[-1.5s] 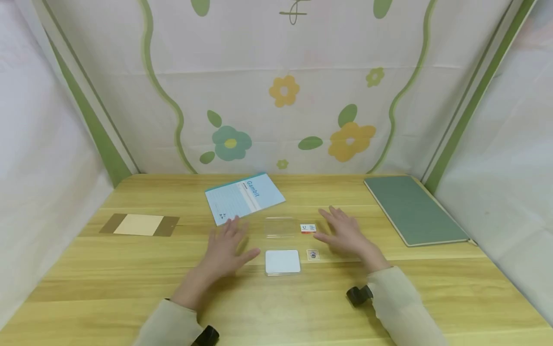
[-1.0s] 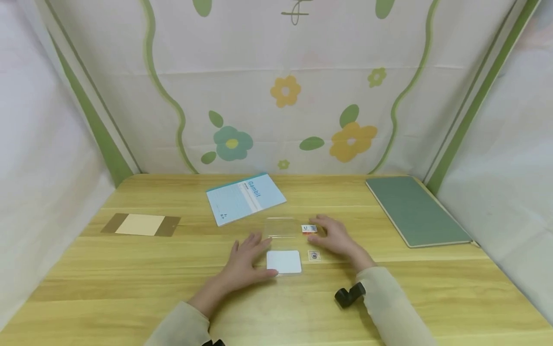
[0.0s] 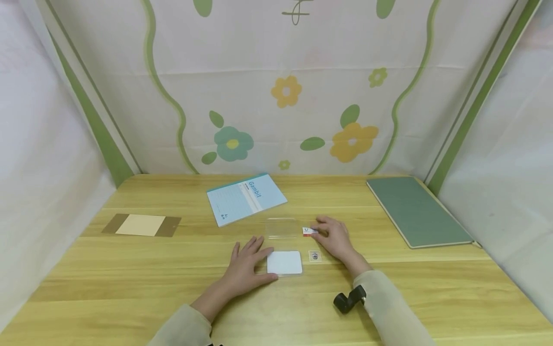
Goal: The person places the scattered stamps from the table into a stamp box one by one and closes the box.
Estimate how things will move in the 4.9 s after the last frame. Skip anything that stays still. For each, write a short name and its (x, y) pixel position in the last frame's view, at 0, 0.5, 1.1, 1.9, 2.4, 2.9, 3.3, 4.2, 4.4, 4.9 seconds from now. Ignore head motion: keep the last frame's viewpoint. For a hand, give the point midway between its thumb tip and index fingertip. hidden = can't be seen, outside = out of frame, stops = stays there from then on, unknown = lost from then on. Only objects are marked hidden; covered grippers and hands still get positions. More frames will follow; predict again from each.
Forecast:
white stamp with red stripe: (310, 232) (311, 231) (311, 231) (306, 231) (287, 254) (280, 262) stops
right hand: (311, 232) (313, 233) (313, 232) (308, 228) (288, 250) (281, 259) (279, 260) (315, 249) (317, 253) (317, 257)

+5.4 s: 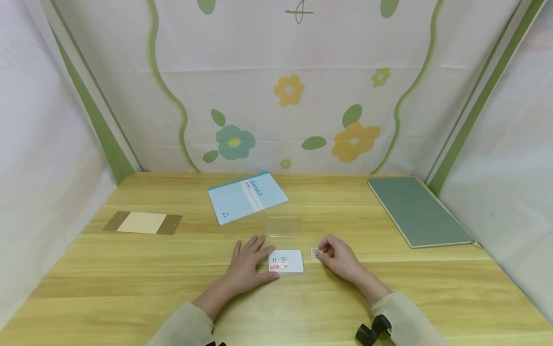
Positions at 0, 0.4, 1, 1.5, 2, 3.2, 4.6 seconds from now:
small beige stamp with dark emblem: (316, 254) (317, 255) (307, 253) (297, 258) stops
right hand: (320, 255) (317, 254) (306, 251) (296, 255) (295, 258) (302, 230) (296, 228)

